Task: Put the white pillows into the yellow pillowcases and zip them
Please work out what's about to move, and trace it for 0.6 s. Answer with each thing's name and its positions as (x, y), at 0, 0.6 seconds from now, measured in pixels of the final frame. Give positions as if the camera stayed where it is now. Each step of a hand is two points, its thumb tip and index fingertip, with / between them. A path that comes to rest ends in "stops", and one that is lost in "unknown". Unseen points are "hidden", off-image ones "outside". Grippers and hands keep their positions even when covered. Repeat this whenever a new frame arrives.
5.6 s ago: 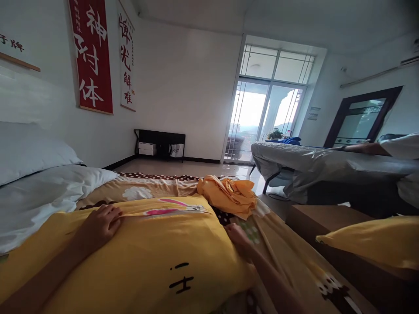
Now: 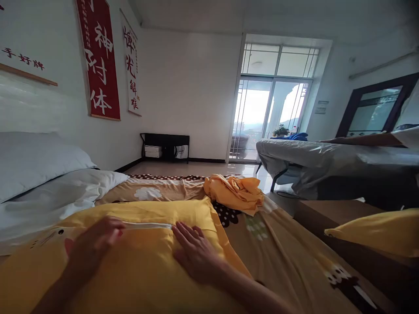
pillow in yellow rabbit-print pillowcase: (124, 257) (112, 270)
right hand: (179, 247)/(176, 224) (191, 226)/(192, 220)

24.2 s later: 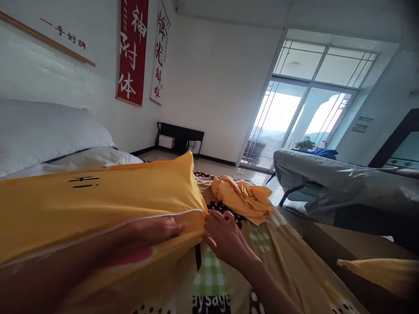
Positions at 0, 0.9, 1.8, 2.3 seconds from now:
pillow in yellow rabbit-print pillowcase: (92, 222) (97, 234) (155, 244) (150, 248)
left hand: (180, 227)/(173, 237) (121, 179)/(116, 185) (115, 213)/(124, 202) (95, 207)/(87, 211)
right hand: (205, 234)/(205, 231) (199, 201)/(200, 207) (214, 223)/(211, 220) (227, 220)/(222, 217)

